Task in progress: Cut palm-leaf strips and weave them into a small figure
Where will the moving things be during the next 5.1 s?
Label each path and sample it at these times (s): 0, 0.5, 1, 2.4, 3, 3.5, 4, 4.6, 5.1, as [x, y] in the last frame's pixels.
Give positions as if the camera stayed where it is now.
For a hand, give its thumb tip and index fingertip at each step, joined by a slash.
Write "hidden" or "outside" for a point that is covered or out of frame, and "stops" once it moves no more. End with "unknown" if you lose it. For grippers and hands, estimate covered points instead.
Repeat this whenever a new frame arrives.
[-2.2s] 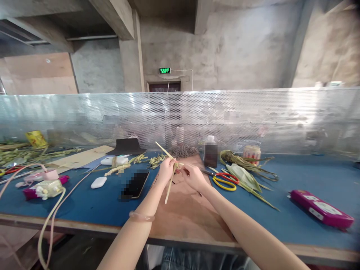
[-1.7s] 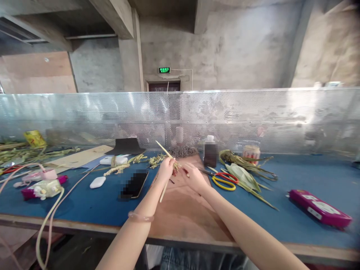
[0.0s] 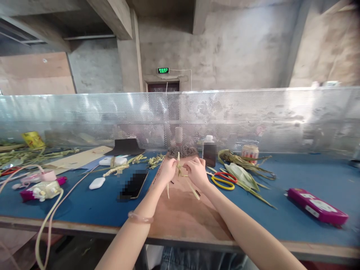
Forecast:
woven palm-leaf strip figure: [179, 165] [180, 164] [181, 164] [185, 169] [186, 170] [186, 171] [187, 169] stops
left hand: [177, 161]/[177, 167] [178, 161]/[177, 167] [185, 165]/[182, 164] [190, 174]/[187, 177] [190, 175]/[188, 179] [190, 178]/[187, 181] [190, 175]/[188, 178] [188, 168]/[187, 177] [187, 171]/[188, 176]
right hand: [186, 165]/[184, 169] [188, 165]/[186, 169] [186, 167]/[183, 169] [187, 162]/[186, 166] [188, 161]/[188, 165] [189, 162]/[189, 165] [189, 159]/[188, 167] [190, 159]/[194, 171] [192, 160]/[196, 171]

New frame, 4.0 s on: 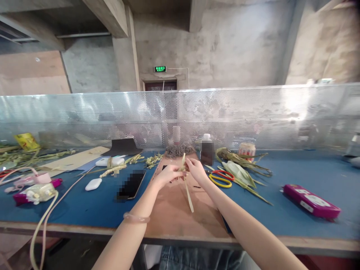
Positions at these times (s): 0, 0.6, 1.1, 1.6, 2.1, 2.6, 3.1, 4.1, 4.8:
woven palm-leaf strip figure: [184, 168] [185, 168] [186, 168] [181, 163] [178, 163] [176, 165] [176, 163] [181, 161] [181, 164]
left hand: [187, 174]/[185, 177] [185, 167]/[184, 176] [185, 170]/[185, 175] [180, 160]/[181, 166] [178, 159]/[178, 165] [176, 158]/[175, 166] [176, 158]/[175, 164] [181, 163]/[182, 160] [180, 165]/[183, 165]
right hand: [186, 159]/[185, 166] [187, 158]/[191, 170] [189, 159]/[193, 170] [182, 163]/[187, 168] [181, 167]/[183, 170] [180, 169]/[181, 173] [183, 163]/[182, 165] [184, 161]/[183, 163] [183, 167]/[181, 168]

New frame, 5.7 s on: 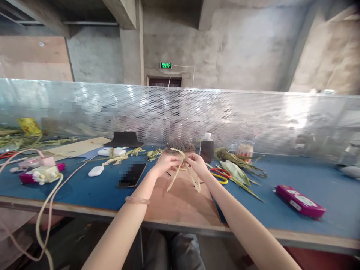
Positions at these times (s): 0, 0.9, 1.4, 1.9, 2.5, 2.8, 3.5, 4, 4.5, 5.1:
right hand: [186, 159]/[186, 160] [184, 161]/[185, 161] [183, 162]/[183, 163] [179, 171]/[176, 161] [180, 161]/[180, 165] [180, 159]/[183, 166] [181, 157]/[186, 166] [182, 158]/[183, 165] [183, 158]/[180, 158] [183, 158]/[187, 157]

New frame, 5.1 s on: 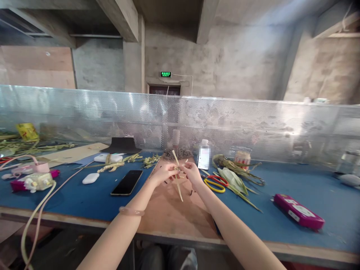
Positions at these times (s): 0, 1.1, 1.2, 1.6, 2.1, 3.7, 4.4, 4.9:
left hand: [181, 172]/[182, 171] [178, 169]/[178, 169] [177, 168]/[177, 168] [177, 168]/[177, 169] [176, 171]/[176, 171] [179, 161]/[179, 164] unknown
right hand: [179, 165]/[184, 164] [180, 164]/[175, 162] [181, 164]/[176, 162] [179, 165]/[179, 168] [180, 168]/[181, 170] [184, 162]/[180, 162] [182, 168]/[179, 159] [181, 170]/[182, 155]

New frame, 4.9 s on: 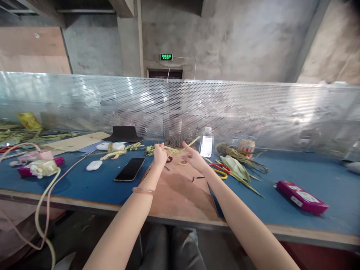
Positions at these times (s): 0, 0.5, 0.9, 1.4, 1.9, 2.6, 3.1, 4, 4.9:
left hand: [163, 143]/[164, 145] [171, 142]/[166, 138] [180, 147]/[181, 144] [179, 147]/[180, 146] [179, 148]/[180, 144] [171, 145]/[173, 143] [178, 147]/[179, 144] [179, 148]/[180, 147] [181, 149]/[183, 150]
right hand: [182, 158]/[184, 142] [183, 156]/[186, 141] [182, 156]/[187, 140] [181, 158]/[185, 141] [181, 157]/[186, 141] [183, 159]/[183, 140] [185, 157]/[186, 139] [181, 155]/[182, 143] [185, 150]/[186, 154]

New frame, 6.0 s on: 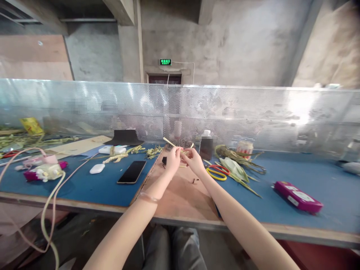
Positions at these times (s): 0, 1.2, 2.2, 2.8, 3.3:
left hand: [179, 150]/[183, 150] [186, 156]/[184, 152] [182, 153]/[184, 152] [184, 158]/[187, 148] [184, 159]/[184, 147]

